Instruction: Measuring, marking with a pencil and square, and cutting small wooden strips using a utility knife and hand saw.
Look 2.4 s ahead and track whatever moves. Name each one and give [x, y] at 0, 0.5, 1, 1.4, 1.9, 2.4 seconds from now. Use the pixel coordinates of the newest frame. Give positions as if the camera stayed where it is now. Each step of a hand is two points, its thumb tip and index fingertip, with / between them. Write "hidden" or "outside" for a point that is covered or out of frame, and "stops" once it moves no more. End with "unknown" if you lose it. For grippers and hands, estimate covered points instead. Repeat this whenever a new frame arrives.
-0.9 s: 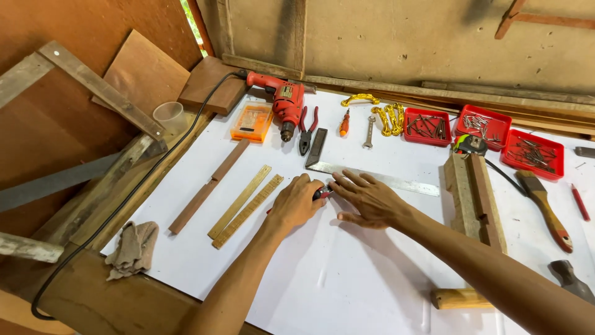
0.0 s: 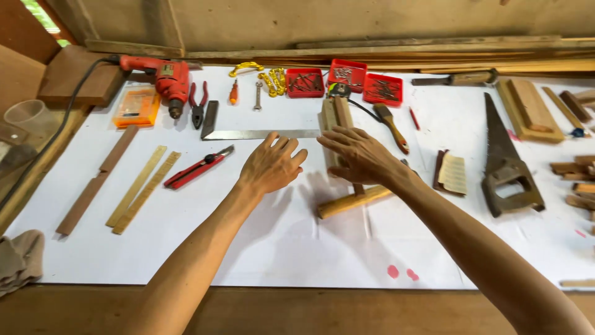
folded piece of sandpaper: [451, 173] [451, 173] [450, 176] [471, 146] [360, 166] [340, 184]
left hand: [299, 169]/[299, 156] [409, 187]/[411, 171] [425, 177]/[419, 166] [457, 153]/[431, 120] [358, 148]/[354, 147] [354, 174]/[333, 173]
right hand: [331, 172]/[319, 138] [437, 181]/[438, 143] [444, 208]/[443, 155] [454, 177]/[473, 123] [371, 194]/[366, 134] [357, 189]/[345, 145]

